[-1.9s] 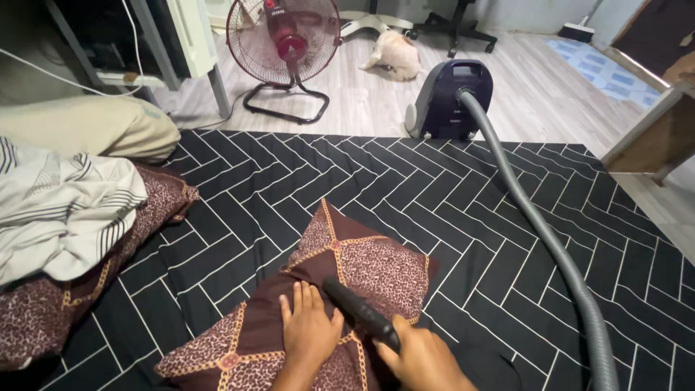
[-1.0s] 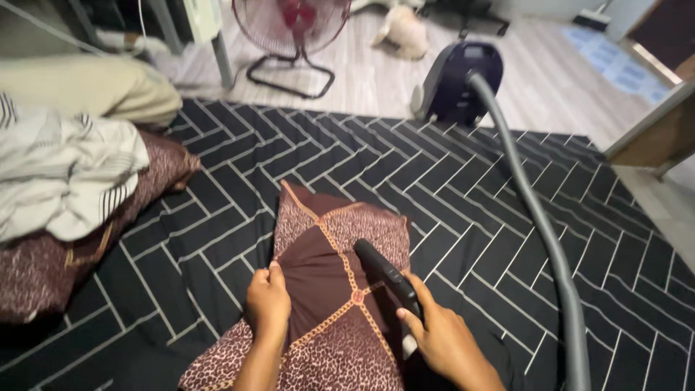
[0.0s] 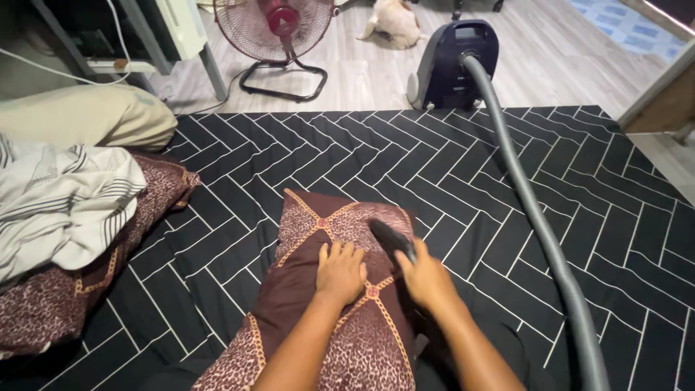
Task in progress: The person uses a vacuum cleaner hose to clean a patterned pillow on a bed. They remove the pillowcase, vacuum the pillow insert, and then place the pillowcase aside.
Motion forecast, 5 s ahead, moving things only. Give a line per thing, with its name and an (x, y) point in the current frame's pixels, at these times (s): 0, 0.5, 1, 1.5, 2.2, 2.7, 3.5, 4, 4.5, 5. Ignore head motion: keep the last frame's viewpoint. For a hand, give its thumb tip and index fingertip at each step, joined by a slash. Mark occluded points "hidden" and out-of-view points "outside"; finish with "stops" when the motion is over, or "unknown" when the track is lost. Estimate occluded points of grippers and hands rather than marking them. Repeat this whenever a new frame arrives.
brown leopard-print pillowcase: (320, 299) (331, 302) (335, 300) (338, 287) (329, 232) (261, 181) (258, 255) (275, 244) (307, 203) (306, 235)
black vacuum nozzle with gray hose: (393, 240) (416, 267) (418, 294) (452, 256) (443, 274) (428, 300) stops
left hand: (363, 265)/(361, 253) (370, 254)/(360, 248) (373, 257)/(364, 252) (338, 218)/(343, 218) (352, 183)/(339, 142) (36, 156)/(59, 159) (318, 210)/(309, 200) (329, 222)/(333, 212) (361, 136)/(349, 128) (275, 299)/(282, 289)
right hand: (401, 256)/(416, 243) (426, 286)/(439, 270) (429, 316)/(440, 292) (441, 237)/(468, 218) (386, 254)/(397, 211) (428, 226)/(490, 162) (342, 249)/(352, 201) (380, 249)/(393, 221) (419, 228)/(430, 200) (388, 276)/(390, 247)

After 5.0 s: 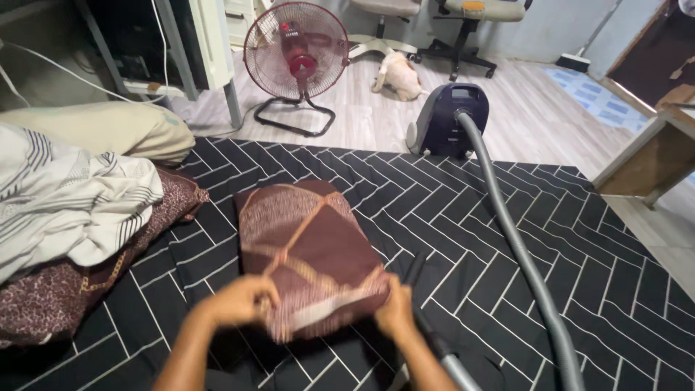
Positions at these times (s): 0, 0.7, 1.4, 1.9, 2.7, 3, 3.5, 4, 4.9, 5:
brown leopard-print pillowcase: (307, 255) (308, 265) (310, 258) (306, 239) (292, 240) (291, 237) (286, 227) (291, 228) (293, 269) (292, 259)
olive spotted pillow insert: hidden hidden hidden hidden hidden hidden hidden hidden (343, 323) (340, 304)
left hand: (274, 314)/(281, 305) (375, 308)/(377, 297) (343, 320)/(344, 302) (246, 291)/(246, 285) (290, 271)/(272, 254) (272, 266)/(278, 258) (292, 262)/(286, 265) (252, 258)/(255, 256) (330, 302)/(330, 293) (320, 277)/(320, 273)
right hand: (380, 302)/(384, 274) (397, 296)/(396, 293) (404, 259)/(407, 259) (407, 221)/(413, 222) (312, 253)/(311, 248) (314, 270)/(310, 266) (299, 267)/(296, 258) (337, 277)/(336, 268) (366, 304)/(366, 289) (362, 298)/(365, 272)

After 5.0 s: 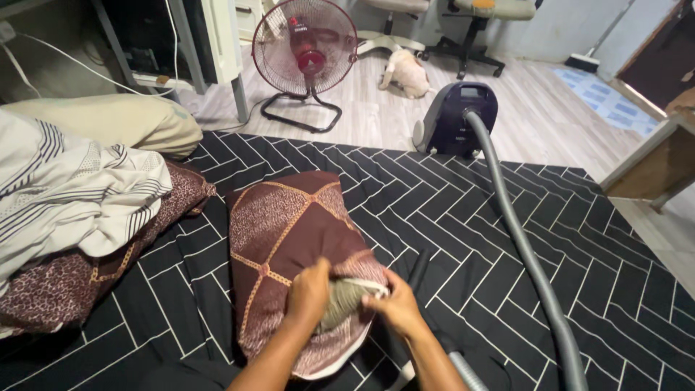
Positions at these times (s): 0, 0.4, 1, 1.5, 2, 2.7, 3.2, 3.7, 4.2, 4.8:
brown leopard-print pillowcase: (299, 255) (308, 234) (341, 285) (319, 276) (326, 276) (307, 298) (306, 300) (307, 292) (319, 315) (335, 302)
olive spotted pillow insert: (345, 302) (350, 311) (343, 191) (298, 179) (316, 193) (324, 223) (323, 221) (309, 223) (299, 249) (310, 228)
left hand: (326, 274)/(327, 270) (326, 239)/(336, 233) (293, 132)/(290, 144) (251, 177)/(214, 159) (333, 220)/(339, 189) (301, 171)/(316, 171) (333, 176)/(330, 176) (242, 169)/(241, 182) (244, 262)/(245, 263) (346, 206)/(334, 196)
right hand: (368, 296)/(371, 270) (412, 211)/(391, 218) (391, 154)/(384, 124) (401, 216)/(398, 212) (399, 237)/(422, 224) (373, 282)/(372, 275) (335, 225)/(361, 180) (372, 246)/(364, 234) (372, 234)/(367, 228) (420, 228)/(433, 215)

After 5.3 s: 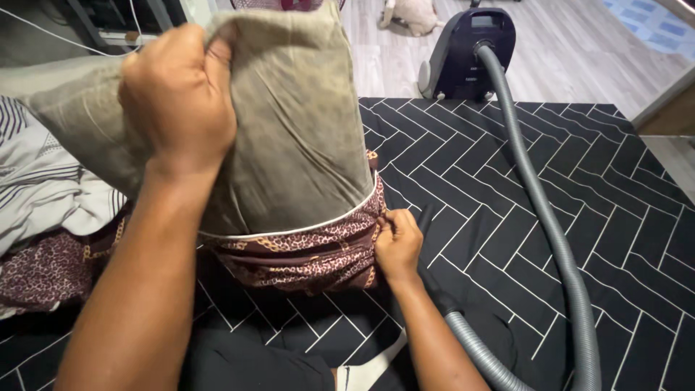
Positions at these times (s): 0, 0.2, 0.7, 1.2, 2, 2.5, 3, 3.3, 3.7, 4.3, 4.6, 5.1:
brown leopard-print pillowcase: (309, 255) (324, 225) (382, 215) (384, 217) (434, 201) (469, 215) (473, 233) stops
olive spotted pillow insert: (261, 141) (211, 121) (233, 214) (277, 228) (285, 198) (247, 193) (290, 222) (293, 227) (304, 263) (292, 257) stops
black vacuum nozzle with gray hose: (434, 288) (434, 288) (434, 288) (434, 288) (434, 288) (434, 288) (388, 270) (344, 262) (293, 254) (273, 255) (295, 232) (275, 202)
left hand: (217, 53)/(202, 77) (110, 12)/(127, 39) (153, 169)/(164, 186) (308, 288)/(296, 236) (262, 198)/(276, 174) (186, 194)/(184, 171) (300, 255)/(292, 239) (277, 256)/(212, 256) (291, 306)/(253, 271) (290, 254)/(279, 226) (312, 260)/(290, 232) (318, 262)/(310, 234)
right hand: (388, 216)/(388, 214) (413, 226)/(412, 212) (502, 178)/(496, 189) (399, 288)/(403, 232) (509, 201)/(509, 191) (532, 209)/(554, 204) (421, 293)/(427, 269) (418, 318)/(425, 280) (386, 309)/(394, 272) (366, 283)/(379, 261) (370, 258)/(384, 242) (346, 232)/(359, 216)

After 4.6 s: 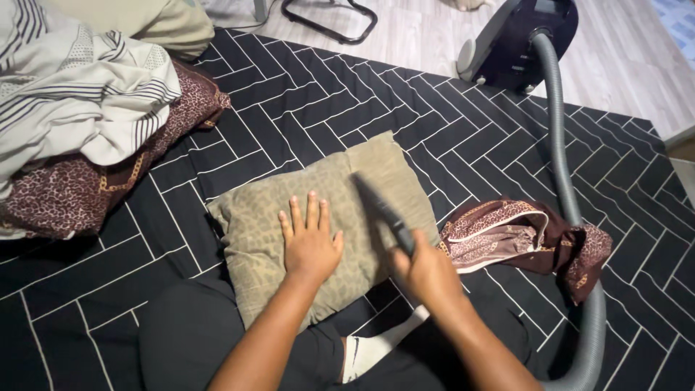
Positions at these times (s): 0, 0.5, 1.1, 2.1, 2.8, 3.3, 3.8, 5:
black vacuum nozzle with gray hose: (386, 214) (368, 177) (386, 168) (409, 165) (385, 199) (433, 188) (406, 198) (407, 212)
left hand: (339, 234)/(321, 201) (345, 236)/(341, 207) (345, 239)/(341, 208) (345, 239)/(341, 208) (343, 238)/(339, 207) (343, 238)/(339, 209) (342, 240)/(338, 209) (321, 217)/(317, 187)
right hand: (405, 243)/(419, 229) (384, 212)/(398, 198) (397, 201)/(412, 188) (406, 204)/(425, 199) (402, 235)/(419, 227) (414, 226)/(430, 225) (405, 229)/(421, 222) (406, 248)/(421, 234)

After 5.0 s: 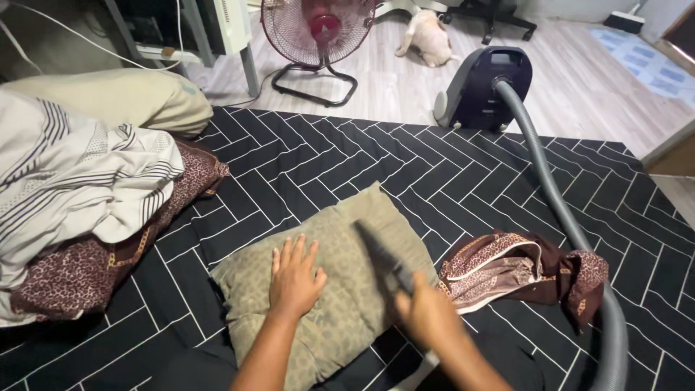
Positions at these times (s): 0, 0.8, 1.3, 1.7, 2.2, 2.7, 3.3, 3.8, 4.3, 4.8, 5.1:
black vacuum nozzle with gray hose: (386, 257) (407, 270) (383, 293) (375, 287) (418, 241) (378, 249) (390, 229) (365, 222) (343, 263) (401, 251) (373, 276)
left hand: (321, 269)/(314, 240) (318, 270)/(312, 244) (324, 282)/(315, 251) (324, 286)/(317, 254) (320, 286)/(314, 255) (322, 285)/(316, 254) (321, 287)/(315, 255) (319, 289)/(313, 255) (320, 288)/(314, 256) (322, 289)/(318, 256) (322, 289)/(320, 256)
right hand: (405, 290)/(418, 275) (428, 305)/(444, 289) (416, 326)/(430, 309) (410, 321)/(421, 309) (416, 280)/(432, 277) (399, 277)/(412, 268) (386, 264)/(398, 252) (377, 250)/(393, 238) (385, 282)/(395, 266) (409, 288)/(423, 284) (410, 302)/(424, 293)

